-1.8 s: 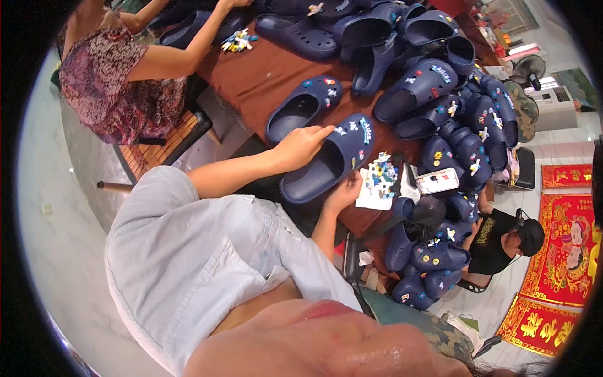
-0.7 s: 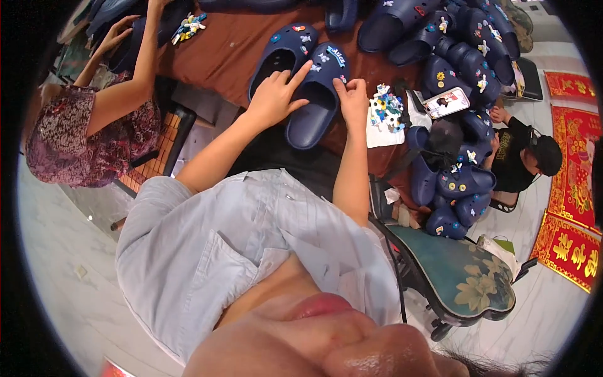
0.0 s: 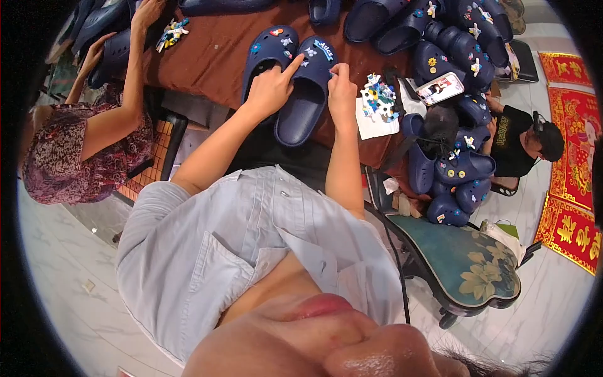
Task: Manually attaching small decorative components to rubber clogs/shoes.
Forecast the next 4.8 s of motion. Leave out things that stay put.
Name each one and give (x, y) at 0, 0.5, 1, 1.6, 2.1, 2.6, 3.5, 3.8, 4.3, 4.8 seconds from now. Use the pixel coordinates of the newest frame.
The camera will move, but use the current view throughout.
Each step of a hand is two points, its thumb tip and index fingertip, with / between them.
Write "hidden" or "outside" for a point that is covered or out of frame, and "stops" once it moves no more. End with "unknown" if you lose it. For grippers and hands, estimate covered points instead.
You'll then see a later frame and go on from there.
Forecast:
blue and white lettering charm: (323, 49) (323, 49) (323, 49) (323, 49) (323, 49) (323, 49) (323, 49) (323, 49) (323, 49) (308, 43)
right hand: (334, 75)/(336, 69) (324, 77)/(338, 79) (335, 82)/(336, 75) (340, 84)/(341, 80) (338, 83)/(337, 77) (379, 91)/(377, 91) (342, 71)/(344, 66) (380, 88)/(381, 86) (385, 84)/(386, 85) (324, 54)/(328, 47)

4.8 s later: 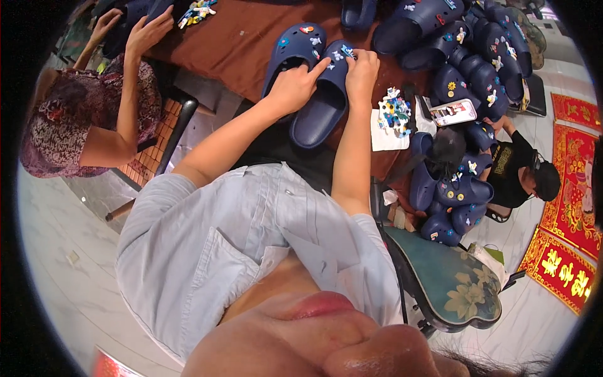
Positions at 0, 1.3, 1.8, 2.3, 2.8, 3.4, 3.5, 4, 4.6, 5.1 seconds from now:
blue and white lettering charm: (349, 52) hidden (376, 88) hidden hidden hidden hidden hidden hidden hidden
pale grey figure charm: (331, 66) (331, 66) (331, 66) (331, 66) (329, 69) (372, 88) (391, 96) hidden hidden hidden
blue flower charm: (284, 42) (284, 42) (284, 42) (284, 42) (284, 42) (284, 42) (284, 42) (276, 37) (269, 39) (272, 66)
left hand: (313, 85)/(331, 58) (318, 88)/(331, 51) (316, 88)/(328, 49) (315, 92)/(316, 48) (305, 96)/(327, 70) (304, 97)/(328, 73) (303, 95)/(323, 73) (294, 41)/(272, 37) (270, 38)/(269, 40) (284, 92)/(282, 88)
right hand: (348, 59)/(354, 53) (333, 52)/(351, 49) (385, 81)/(384, 80) (350, 73)/(353, 66) (326, 65)/(328, 62) (377, 84)/(376, 84) (389, 98)/(390, 99) (325, 85)/(355, 69) (304, 67)/(323, 53) (304, 65)/(323, 54)

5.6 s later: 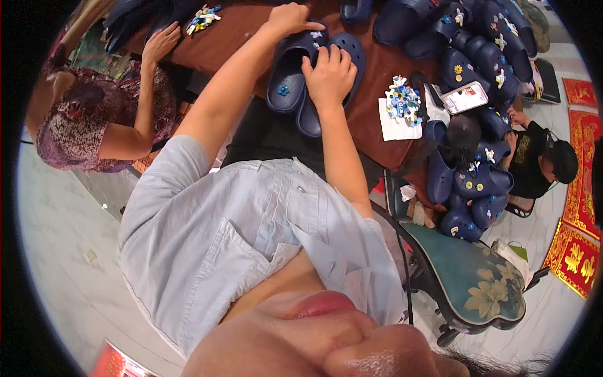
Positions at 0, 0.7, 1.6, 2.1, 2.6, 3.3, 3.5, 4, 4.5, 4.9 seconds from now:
orange and white charm: (310, 24) (310, 22) (314, 24) (314, 23) (312, 24) (309, 25) hidden hidden hidden (290, 94)
left hand: (318, 31)/(303, 16) (309, 24)/(301, 19) (318, 25)/(309, 18) (316, 27)/(306, 22) (315, 27)/(309, 21) (309, 27)/(303, 22) (308, 31)/(303, 27) (300, 24)/(297, 21) (285, 59)/(286, 53) (294, 74)/(292, 67)

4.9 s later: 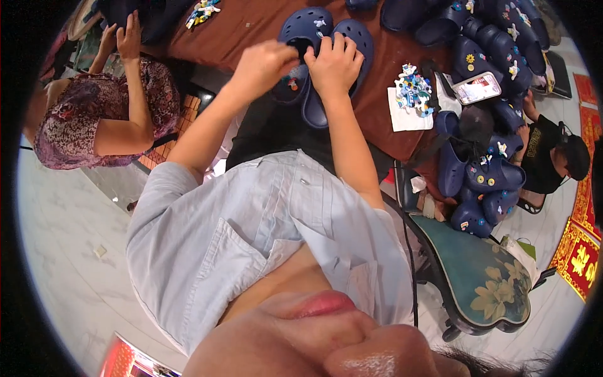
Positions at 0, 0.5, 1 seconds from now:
left hand: (296, 64)/(294, 57) (326, 25)/(313, 13) (324, 20)/(318, 17)

